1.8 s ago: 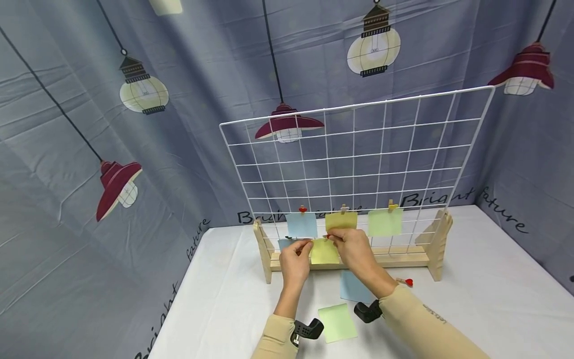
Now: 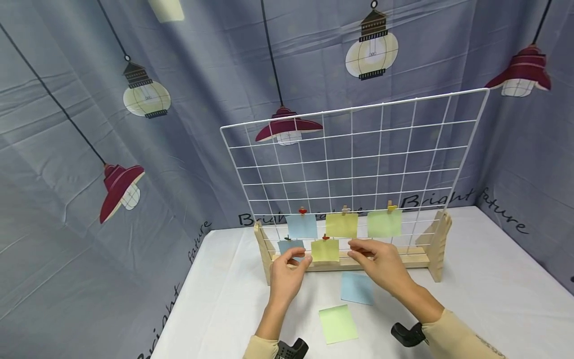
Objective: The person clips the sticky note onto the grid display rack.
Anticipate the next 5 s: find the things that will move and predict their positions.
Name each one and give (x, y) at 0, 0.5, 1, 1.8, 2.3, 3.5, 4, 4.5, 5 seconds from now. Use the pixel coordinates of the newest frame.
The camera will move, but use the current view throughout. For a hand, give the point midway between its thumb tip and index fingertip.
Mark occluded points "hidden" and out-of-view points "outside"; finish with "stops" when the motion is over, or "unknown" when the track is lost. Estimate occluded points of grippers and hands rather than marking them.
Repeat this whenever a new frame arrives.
light green sticky note: (338, 323) (338, 323) (338, 323) (338, 323) (338, 323) (340, 326) (327, 309) (319, 292) (320, 284)
left hand: (316, 254) (315, 258) (314, 263) (321, 274) (333, 295) (338, 319) (327, 300) (319, 281) (318, 273)
right hand: (356, 249) (381, 257) (414, 259) (434, 263) (434, 264) (434, 268) (429, 271) (418, 276) (410, 288)

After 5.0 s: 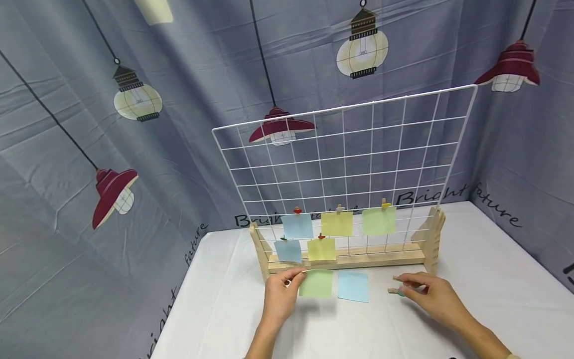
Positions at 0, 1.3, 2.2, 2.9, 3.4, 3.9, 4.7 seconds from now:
light green sticky note: (317, 283) (319, 280) (320, 277) (332, 272) (348, 268) (353, 258) (357, 251)
clothespin with green heart: (396, 291) (395, 294) (407, 277) (402, 267) (388, 254) (372, 243) (364, 233)
left hand: (314, 272) (316, 269) (317, 267) (329, 260) (345, 255) (349, 248) (353, 242)
right hand: (406, 284) (407, 296) (419, 280) (412, 267) (397, 252) (383, 241) (375, 232)

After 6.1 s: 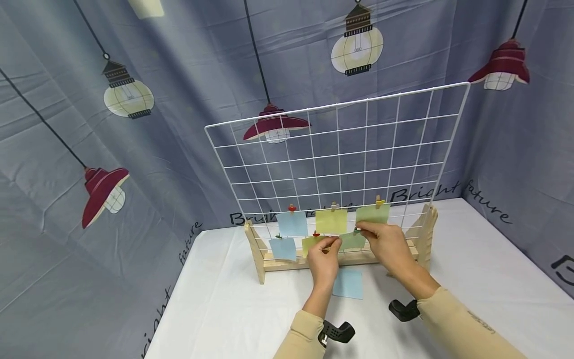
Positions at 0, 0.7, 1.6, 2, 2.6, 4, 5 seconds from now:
light blue sticky note: (348, 283) (348, 283) (348, 283) (348, 283) (348, 283) (350, 284) (334, 276)
left hand: (348, 238) (340, 250) (317, 260) (308, 261) (324, 267) (348, 275) (332, 265)
right hand: (366, 229) (383, 242) (400, 254) (417, 258) (421, 261) (418, 266) (410, 265)

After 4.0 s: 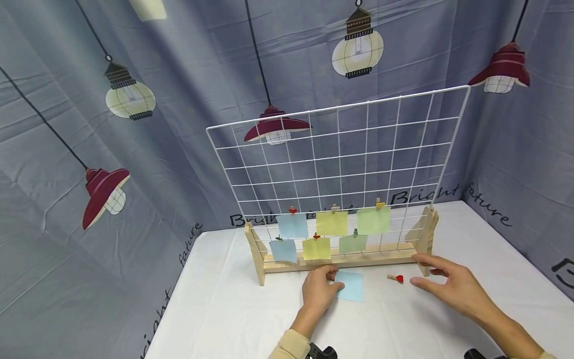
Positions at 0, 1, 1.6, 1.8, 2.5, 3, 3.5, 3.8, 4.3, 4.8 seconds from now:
light blue sticky note: (350, 286) (334, 278) (317, 267) (317, 268) (316, 272) (316, 274) (318, 273) (326, 275) (341, 274) (367, 268)
clothespin with red heart: (396, 278) (396, 278) (396, 278) (396, 278) (396, 278) (396, 279) (399, 276) (399, 273) (402, 269) (405, 260)
left hand: (348, 277) (332, 267) (314, 258) (313, 258) (312, 262) (312, 264) (315, 263) (322, 265) (337, 262) (363, 256)
right hand: (418, 268) (411, 267) (410, 266) (409, 268) (406, 278) (406, 282) (410, 279) (410, 275) (410, 268) (414, 256)

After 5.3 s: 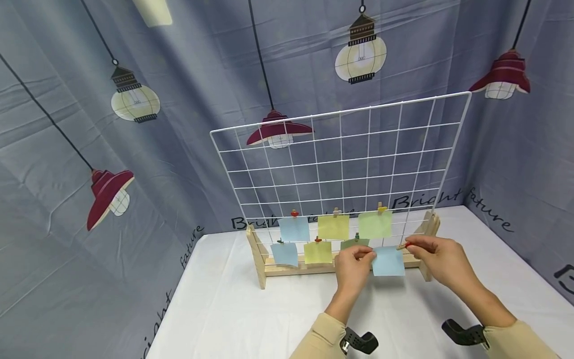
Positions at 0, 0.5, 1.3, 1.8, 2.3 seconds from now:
light blue sticky note: (388, 261) (395, 255) (394, 251) stops
clothespin with red heart: (404, 246) (402, 237) (396, 235) stops
left hand: (382, 253) (389, 246) (388, 242) (388, 242) (385, 249)
right hand: (413, 243) (414, 235) (404, 232) (403, 231) (411, 232)

